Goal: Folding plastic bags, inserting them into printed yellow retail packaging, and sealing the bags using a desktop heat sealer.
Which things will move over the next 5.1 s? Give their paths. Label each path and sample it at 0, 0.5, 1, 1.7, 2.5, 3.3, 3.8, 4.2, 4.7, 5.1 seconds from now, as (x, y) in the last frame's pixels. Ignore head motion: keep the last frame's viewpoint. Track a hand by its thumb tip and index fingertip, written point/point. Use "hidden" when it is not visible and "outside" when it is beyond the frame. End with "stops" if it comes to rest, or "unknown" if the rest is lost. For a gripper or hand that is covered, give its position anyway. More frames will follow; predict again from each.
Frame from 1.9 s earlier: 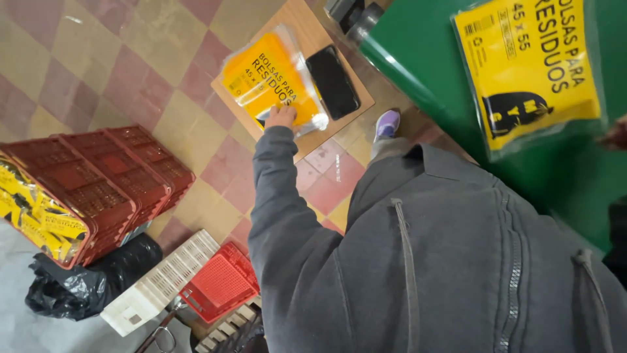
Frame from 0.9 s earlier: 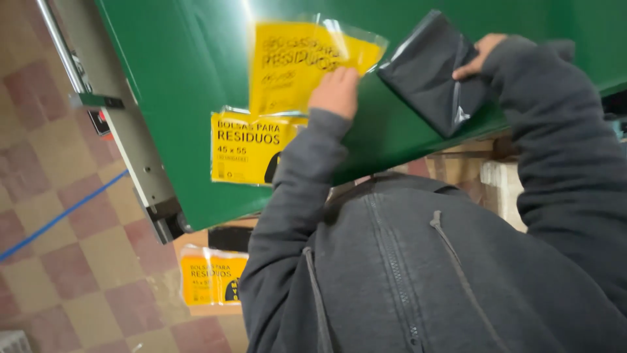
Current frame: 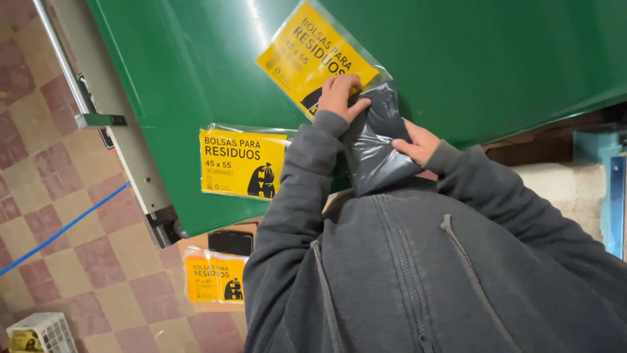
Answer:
yellow printed retail bag: (318, 61) (312, 58) (363, 109) (178, 159) (240, 163) (480, 270) (505, 286) (547, 276) (588, 276) (560, 260)
yellow printed retail bag: (245, 164) (245, 164) (245, 164) (245, 164) hidden (473, 243) (490, 257) (536, 247) (592, 253) (557, 235)
folded black plastic bags: (380, 137) (367, 131) (390, 160) hidden hidden hidden hidden hidden hidden hidden
left hand: (366, 102)/(358, 84) (322, 115)/(309, 112) (349, 170)/(343, 164) (190, 221)/(177, 227) (265, 166)/(234, 145) (457, 264)/(471, 245) (489, 287)/(502, 270) (535, 272)/(551, 255) (582, 263)/(595, 253) (586, 235)/(587, 235)
right hand: (393, 143)/(385, 116) (381, 81)/(382, 71) (424, 133)/(425, 139) (238, 105)/(238, 109) (277, 135)/(282, 126) (607, 309)/(599, 298) (625, 242)/outside (617, 240)/(619, 242) outside (581, 292)/(581, 278)

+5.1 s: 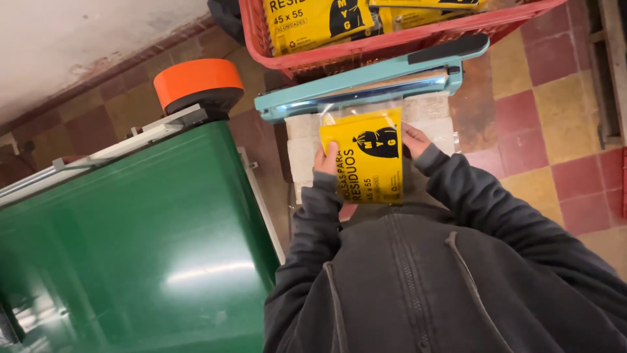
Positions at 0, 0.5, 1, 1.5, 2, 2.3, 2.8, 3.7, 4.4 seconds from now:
yellow printed retail bag: (364, 155) (426, 129) (416, 134) (414, 132) (404, 129) (405, 122) (399, 119) (401, 128) (398, 125)
yellow printed retail bag: (338, 163) (343, 157) (340, 142) (340, 141) (333, 139) (335, 134) (329, 132) (329, 137) (329, 138)
teal heat sealer lever: (372, 74) (372, 74) (372, 74) (372, 74) (372, 74) (372, 74) (372, 74) (365, 83) (355, 85)
left hand: (336, 145)/(339, 137) (307, 133)/(310, 134) (304, 110)/(302, 114) (304, 108)/(300, 113) (296, 105)/(290, 108) (323, 116)/(300, 103) (364, 130)/(339, 102) (403, 137)/(396, 104) (354, 123)/(325, 106)
right hand: (398, 134)/(387, 130) (457, 111)/(454, 104) (440, 105)/(438, 97) (438, 101)/(446, 100) (426, 98)/(440, 91) (402, 119)/(415, 88) (371, 130)/(371, 92) (392, 72)/(393, 60) (390, 73)/(394, 62)

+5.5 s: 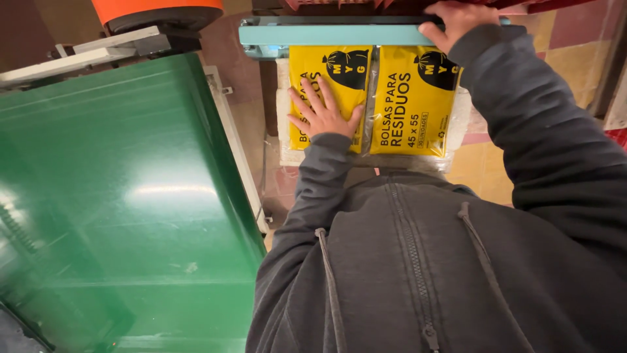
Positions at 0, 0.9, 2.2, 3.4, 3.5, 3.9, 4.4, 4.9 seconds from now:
yellow printed retail bag: (414, 102) (414, 102) (429, 103) (394, 165) (403, 160) (585, 9) outside outside
yellow printed retail bag: (329, 98) (332, 98) (339, 100) (395, 136) (404, 127) (560, 31) hidden hidden
teal heat sealer lever: (377, 34) (381, 28) (395, 36) stops
left hand: (361, 104)/(317, 77) (348, 129)/(305, 104) (321, 84)/(315, 68) (381, 162)/(371, 142) (390, 155)/(375, 127) (349, 74)/(340, 62) (356, 44)/(338, 49) (313, 55)/(317, 61)
right hand: (424, 26)/(432, 13) (425, 19)/(437, 6) (450, 101)/(459, 86) (415, 161)/(429, 101) (433, 173)/(424, 127) outside outside (443, 145)/(430, 137)

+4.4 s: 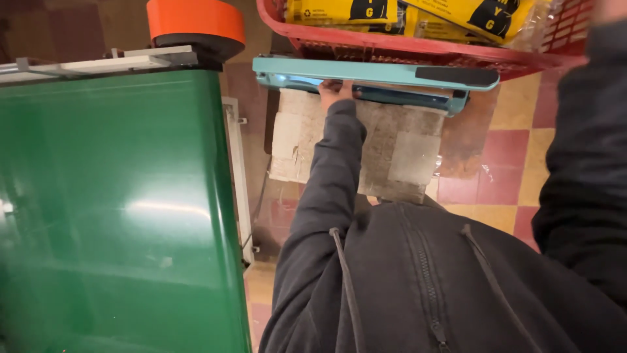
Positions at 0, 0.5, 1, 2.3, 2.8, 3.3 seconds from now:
left hand: (348, 74)/(334, 77) (312, 76)/(314, 82) (337, 104)/(336, 104) (315, 257)/(302, 250) (285, 336)/(282, 338) outside
right hand: outside (404, 151)/(394, 145) (344, 104)/(342, 96) outside unknown

